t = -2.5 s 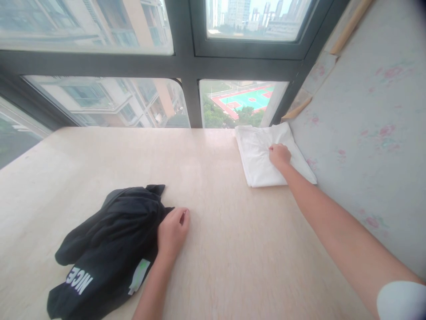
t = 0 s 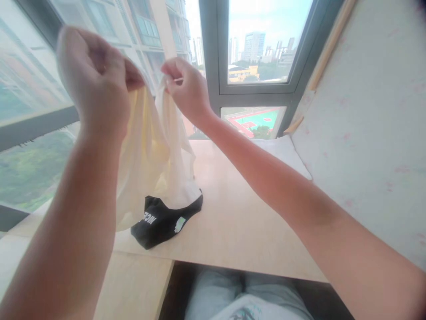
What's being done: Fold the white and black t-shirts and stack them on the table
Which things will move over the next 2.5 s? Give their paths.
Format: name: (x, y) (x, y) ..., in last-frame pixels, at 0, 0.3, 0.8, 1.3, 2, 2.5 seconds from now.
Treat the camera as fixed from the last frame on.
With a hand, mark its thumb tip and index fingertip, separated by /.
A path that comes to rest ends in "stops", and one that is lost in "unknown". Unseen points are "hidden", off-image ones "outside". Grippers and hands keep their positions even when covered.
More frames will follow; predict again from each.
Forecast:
cream t-shirt with small logo: (153, 160) (157, 201) (162, 203) stops
off-white t-shirt: (281, 153) (281, 153) (281, 153) (281, 153) (266, 134) (262, 133)
left hand: (129, 76)/(130, 70) (183, 192)/(183, 194) (214, 203)/(215, 203) (241, 194)/(241, 198) stops
right hand: (173, 83)/(165, 80) (207, 186)/(203, 185) (268, 196)/(264, 195) (275, 157)/(276, 154) (275, 153)/(278, 153) (278, 154)/(277, 155)

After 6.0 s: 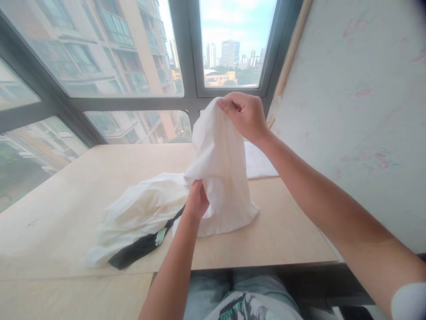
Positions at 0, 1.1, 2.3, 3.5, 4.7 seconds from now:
off-white t-shirt: (220, 173) (149, 202) (149, 200) (144, 204) (144, 204)
left hand: (207, 174)/(210, 172) (127, 187)/(125, 183) (182, 172)/(184, 172) (206, 178)/(207, 179) (206, 177)/(207, 177)
right hand: (220, 99)/(226, 112) (150, 162)/(143, 159) (259, 190)/(254, 187) (252, 159)/(254, 157) (261, 166)/(261, 168)

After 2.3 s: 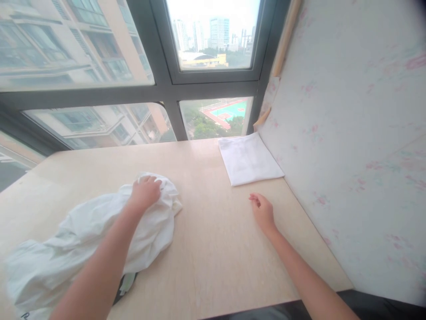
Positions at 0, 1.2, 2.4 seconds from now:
off-white t-shirt: (113, 229) (105, 237) (105, 237)
left hand: (158, 186)/(162, 185) (191, 188)/(193, 188) (191, 186)/(193, 186)
right hand: (256, 200)/(250, 196) (246, 159)/(248, 155) (256, 168)/(256, 170)

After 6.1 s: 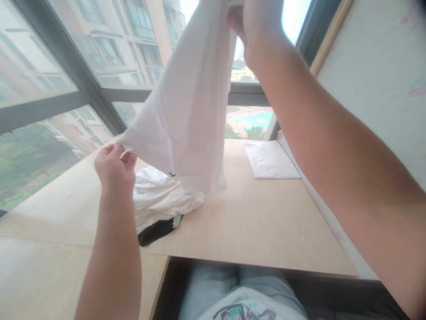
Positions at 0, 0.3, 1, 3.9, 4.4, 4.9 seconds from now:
bright white t-shirt: (190, 120) (154, 175) (167, 178) (167, 178) (167, 178) hidden
white t-shirt with neck tag: (272, 161) (272, 161) (272, 161) (246, 157) (195, 138) (177, 175)
left hand: (124, 147)/(119, 145) (136, 187)/(134, 188) (232, 195)/(232, 198) unknown
right hand: outside (163, 132)/(150, 119) (254, 169)/(252, 165) (270, 48)/(267, 62) (260, 2)/outside unknown

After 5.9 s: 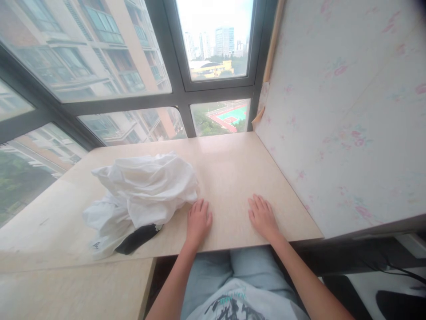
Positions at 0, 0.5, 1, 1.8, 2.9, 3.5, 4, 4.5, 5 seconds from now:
white t-shirt with neck tag: (152, 185) (152, 185) (152, 185) (152, 185) (152, 185) (152, 185) (152, 185) (150, 182) (181, 171)
left hand: (208, 213)/(208, 203) (208, 213)/(208, 204) (221, 198)/(224, 195) (222, 200)/(224, 202) (222, 200)/(224, 203) (222, 200)/(224, 203) (217, 197)/(221, 195) (186, 182)/(188, 178) (190, 150)/(191, 155)
right hand: (251, 211)/(249, 201) (249, 207)/(246, 197) (231, 196)/(226, 190) (228, 199)/(225, 201) (228, 199)/(225, 201) (228, 200)/(225, 201) (228, 199)/(225, 201) (229, 199)/(225, 200) (227, 197)/(225, 196)

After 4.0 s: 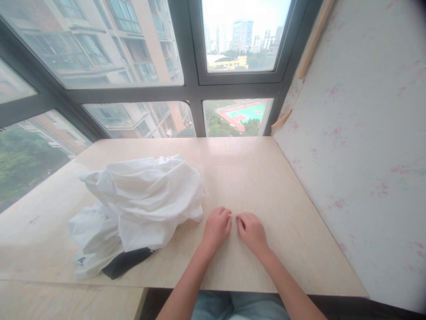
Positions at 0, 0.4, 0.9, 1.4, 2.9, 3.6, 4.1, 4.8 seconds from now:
white t-shirt with neck tag: (149, 199) (148, 194) (186, 193) (240, 223) (221, 239) (206, 236) (217, 231) (219, 232)
left hand: (228, 216)/(232, 214) (191, 193)/(194, 188) (201, 161)/(201, 165) (205, 176)/(209, 178) (183, 209)/(185, 206) (172, 197)/(172, 193) (171, 187)/(166, 184) (157, 181)/(154, 181)
right hand: (240, 220)/(236, 220) (241, 219)/(236, 219) (240, 217)/(236, 215) (264, 227)/(257, 223) (244, 172)/(229, 169) (284, 169)/(268, 160) (301, 156)/(283, 151) (295, 170)/(285, 170)

